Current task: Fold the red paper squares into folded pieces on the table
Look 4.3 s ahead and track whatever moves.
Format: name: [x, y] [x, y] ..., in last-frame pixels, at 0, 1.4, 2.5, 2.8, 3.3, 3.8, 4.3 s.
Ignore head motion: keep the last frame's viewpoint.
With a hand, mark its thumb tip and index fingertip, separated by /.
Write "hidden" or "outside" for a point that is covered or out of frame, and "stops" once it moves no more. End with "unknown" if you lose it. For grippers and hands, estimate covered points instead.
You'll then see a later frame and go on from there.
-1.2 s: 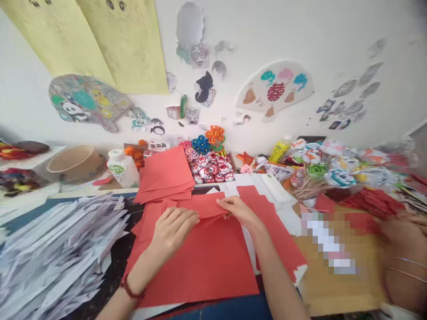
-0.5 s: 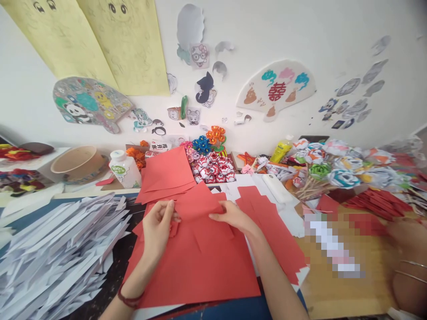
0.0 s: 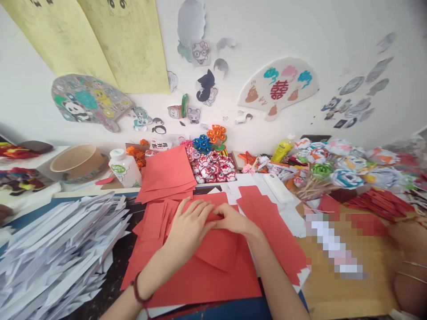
red paper piece: [213, 238] [207, 240] [208, 224] [207, 228] [207, 231] [205, 237] [204, 238]
left hand: [209, 219]/[213, 210] [205, 212]/[206, 219] [187, 208]/[184, 209] [192, 206]/[193, 197] [204, 213]/[206, 215] stops
right hand: [206, 227]/[219, 227] [208, 214]/[207, 220] [214, 204]/[211, 209] [213, 206]/[210, 211] [211, 209]/[207, 214] [209, 214]/[207, 218] [209, 214]/[207, 217]

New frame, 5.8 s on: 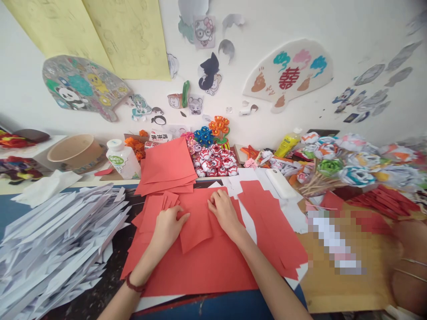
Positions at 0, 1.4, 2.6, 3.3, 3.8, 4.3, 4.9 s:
red paper piece: [195, 222] [186, 229] [169, 208] [195, 210] [199, 200] [207, 199] [203, 193]
left hand: [187, 213]/[183, 216] [185, 232]/[176, 215] [159, 217]/[157, 221] [182, 210]/[174, 206] [186, 223]/[200, 206] [201, 229]/[207, 210] [200, 194]/[198, 196]
right hand: [213, 201]/[213, 205] [213, 203]/[213, 207] [210, 206]/[209, 202] [207, 206]/[211, 219] [209, 204]/[207, 216] [211, 202]/[213, 215] [211, 202]/[207, 199]

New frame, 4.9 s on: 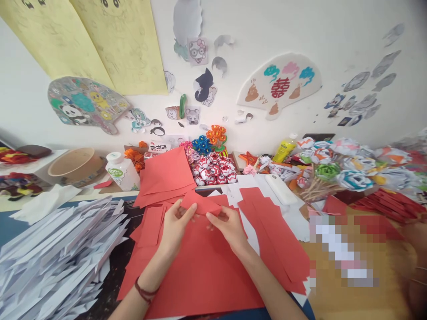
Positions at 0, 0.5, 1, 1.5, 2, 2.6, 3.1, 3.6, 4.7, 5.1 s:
red paper piece: [201, 204] [205, 207] [205, 208] [206, 210] [204, 230] [207, 244] [205, 234] [203, 235] [198, 233] [196, 231]
left hand: [198, 205]/[196, 207] [201, 211]/[200, 211] [200, 211]/[198, 216] [200, 213]/[200, 211] [202, 219]/[202, 224] [206, 222]/[205, 234] [201, 219]/[199, 230] [201, 217]/[199, 227] [194, 215]/[193, 222] [192, 213]/[190, 222]
right hand: [209, 213]/[205, 209] [217, 207]/[218, 216] [217, 206]/[221, 218] [218, 207]/[221, 217] [207, 218]/[209, 223] [209, 222]/[211, 226] [212, 213]/[212, 218] [211, 214]/[215, 225] [203, 224]/[211, 237] [200, 232]/[212, 239]

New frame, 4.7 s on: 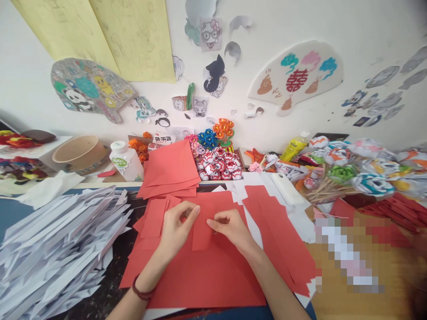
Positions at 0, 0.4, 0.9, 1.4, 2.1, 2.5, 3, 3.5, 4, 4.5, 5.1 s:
red paper piece: [202, 228] [200, 227] [200, 222] [203, 208] [209, 215] [210, 214] [210, 228] [211, 238] [201, 219] [204, 211] [204, 210]
left hand: [199, 209]/[197, 217] [197, 207]/[195, 216] [194, 205]/[193, 212] [191, 203]/[191, 205] [205, 217]/[206, 221] [193, 212]/[196, 217] [203, 214]/[204, 219] [203, 219]/[203, 227] [197, 210]/[198, 213] [206, 214]/[205, 197] [207, 213]/[205, 200]
right hand: [208, 220]/[215, 233] [204, 228]/[216, 235] [203, 233]/[211, 237] [215, 211]/[213, 217] [214, 216]/[209, 220] [229, 208]/[225, 211] [217, 218]/[214, 222] [220, 228]/[219, 234] [205, 226]/[206, 203] [208, 219]/[207, 200] [208, 219]/[207, 200]

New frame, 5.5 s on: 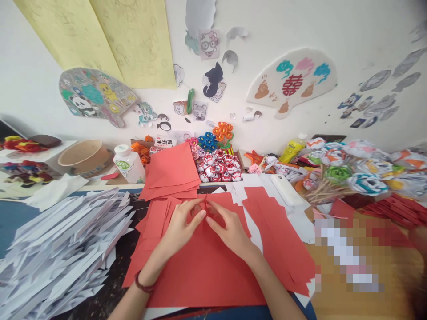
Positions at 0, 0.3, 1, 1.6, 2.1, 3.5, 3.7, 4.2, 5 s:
red paper piece: [205, 208] [206, 209] [205, 212] [211, 232] [206, 242] [207, 248] [207, 247] [208, 224] [209, 222]
left hand: [204, 211]/[205, 202] [206, 213]/[207, 204] [198, 208]/[200, 214] [203, 210]/[201, 209] [206, 216]/[208, 220] [208, 217]/[210, 222] [207, 216]/[209, 221] [200, 208]/[184, 222] [201, 206]/[190, 220]
right hand: [209, 218]/[207, 201] [206, 221]/[206, 205] [207, 222]/[206, 205] [214, 213]/[214, 222] [212, 218]/[210, 222] [213, 217]/[211, 224] [214, 216]/[211, 223] [219, 210]/[218, 211] [221, 207]/[219, 208]

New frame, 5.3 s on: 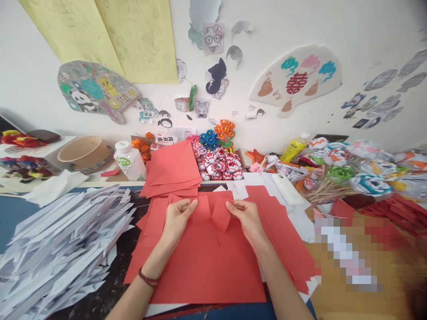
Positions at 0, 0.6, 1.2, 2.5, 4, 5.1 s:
red paper piece: [201, 207] [202, 203] [201, 203] [161, 216] hidden hidden
red paper half sheet: hidden hidden hidden [224, 221] [227, 233] [229, 241]
left hand: [199, 201]/[190, 216] [199, 204]/[198, 211] [198, 203]/[196, 209] [214, 210]/[213, 212] [213, 214]/[215, 218] [214, 217]/[216, 221]
right hand: [227, 203]/[224, 203] [224, 206]/[227, 215] [221, 208]/[230, 220] [235, 207]/[233, 204] [221, 212]/[220, 217] [219, 214]/[218, 219]

